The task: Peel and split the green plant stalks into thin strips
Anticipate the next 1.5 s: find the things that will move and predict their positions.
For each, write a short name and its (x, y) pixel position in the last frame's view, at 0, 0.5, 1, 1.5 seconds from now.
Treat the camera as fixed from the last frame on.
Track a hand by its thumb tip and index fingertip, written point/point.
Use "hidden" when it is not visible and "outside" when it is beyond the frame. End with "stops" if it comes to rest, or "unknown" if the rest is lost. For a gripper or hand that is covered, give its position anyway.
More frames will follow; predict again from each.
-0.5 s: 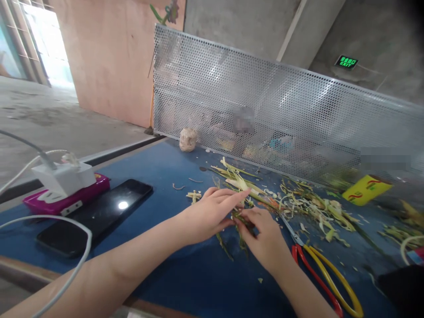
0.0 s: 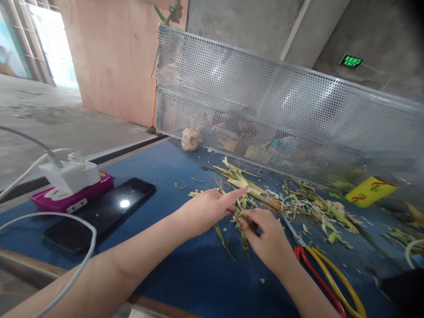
left hand: (230, 212)/(246, 190) (237, 211)/(234, 184) (237, 217)/(255, 195) (238, 219)/(256, 196)

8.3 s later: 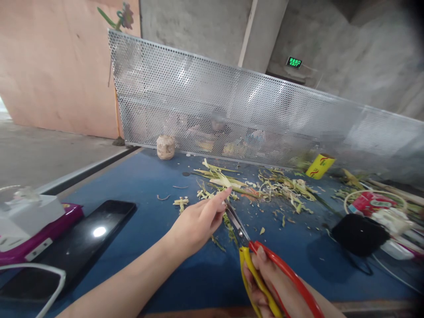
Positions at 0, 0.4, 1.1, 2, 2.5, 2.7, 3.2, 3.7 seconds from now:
red and yellow handled scissors: hidden (253, 249) (262, 231) stops
small split green stalk piece: (226, 204) (225, 203) (223, 208) (223, 202) (218, 201) (216, 200) (211, 198) (207, 196)
left hand: (220, 214)/(229, 191) (219, 214)/(229, 191) (220, 212)/(218, 182) (223, 202)/(205, 185) (201, 235)/(220, 204) (207, 219)/(220, 201) (215, 197)/(213, 194) (210, 193)/(207, 198)

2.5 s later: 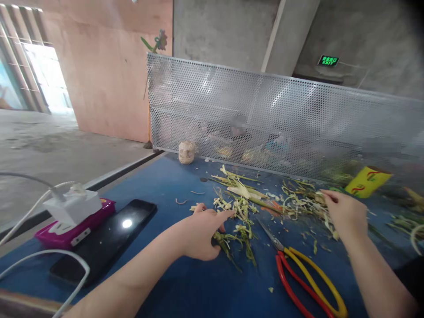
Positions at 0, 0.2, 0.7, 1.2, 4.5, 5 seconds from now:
small split green stalk piece: (236, 212) (234, 211) (229, 208) (225, 205) (226, 206) (228, 207)
left hand: (217, 247)/(238, 216) (224, 230)/(239, 212) (233, 207)/(231, 203) (228, 202)/(224, 207) (226, 210)/(217, 182) (228, 212)/(220, 183)
right hand: (325, 195)/(321, 193) (327, 203)/(323, 203) (317, 200)/(316, 203) (308, 276)/(306, 267) unknown

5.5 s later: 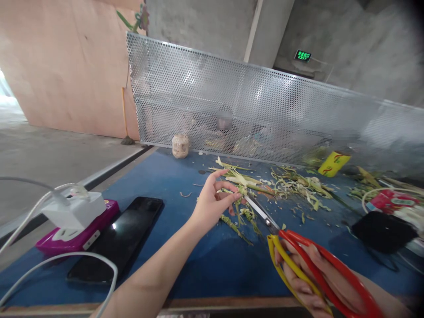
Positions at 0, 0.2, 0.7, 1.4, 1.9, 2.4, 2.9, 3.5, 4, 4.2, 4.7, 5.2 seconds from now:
red and yellow handled scissors: (280, 238) (280, 238) (281, 238) (281, 238) (284, 239) (282, 234) (279, 219) stops
small split green stalk piece: (239, 192) (239, 192) (240, 192) (241, 191) (240, 191) (234, 189) (231, 188) (228, 186) (229, 187) (228, 186) (225, 184) (224, 184)
left hand: (241, 195)/(228, 172) (241, 195)/(229, 172) (241, 195)/(228, 171) (242, 195)/(229, 171) (242, 195)/(229, 172) (235, 191)/(220, 171) (230, 190)/(218, 174) (227, 188)/(216, 173) (228, 189)/(217, 173) (227, 188)/(216, 173) stops
right hand: (296, 248)/(278, 266) (300, 244)/(279, 264) (303, 250)/(303, 290) (306, 246)/(309, 294) (311, 248)/(309, 289) (277, 244)/(284, 246) (278, 220)/(288, 224) (228, 227)/(226, 226) (226, 223)/(225, 225) (227, 223)/(225, 227) (239, 222)/(236, 222) (226, 226)/(225, 230)

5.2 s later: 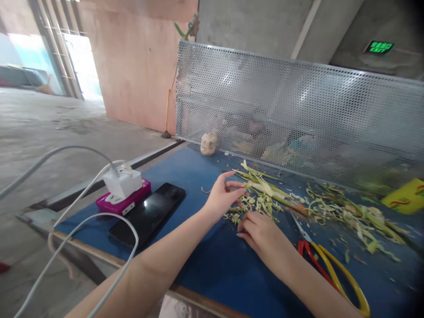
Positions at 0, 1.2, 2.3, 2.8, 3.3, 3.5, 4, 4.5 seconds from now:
small split green stalk piece: (247, 187) (246, 187) (249, 190) (259, 207) (260, 202) (258, 201) (259, 203) (261, 207)
left hand: (247, 190)/(237, 173) (246, 188)/(236, 173) (249, 191)/(238, 173) (261, 200)/(249, 180) (261, 200)/(248, 179) (257, 198)/(244, 177) (263, 208)/(234, 176) (262, 205)/(237, 174)
right hand: (242, 231)/(240, 235) (248, 234)/(233, 221) (306, 200)/(301, 192) (262, 223)/(252, 218) (263, 221)/(253, 218) (263, 221)/(255, 213) (265, 219)/(260, 203) (265, 219)/(260, 221)

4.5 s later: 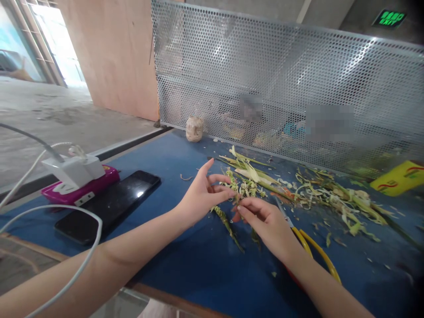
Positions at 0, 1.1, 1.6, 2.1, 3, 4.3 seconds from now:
small split green stalk piece: (236, 196) (242, 203) stops
left hand: (235, 194)/(214, 160) (242, 204)/(220, 169) (238, 193)/(217, 173) (240, 202)/(222, 170) (240, 200)/(229, 169) (241, 203)/(228, 164)
right hand: (238, 208)/(234, 210) (244, 212)/(244, 222) (245, 212)/(246, 223) (239, 210)/(233, 224) (240, 209)/(237, 220) (242, 208)/(244, 222)

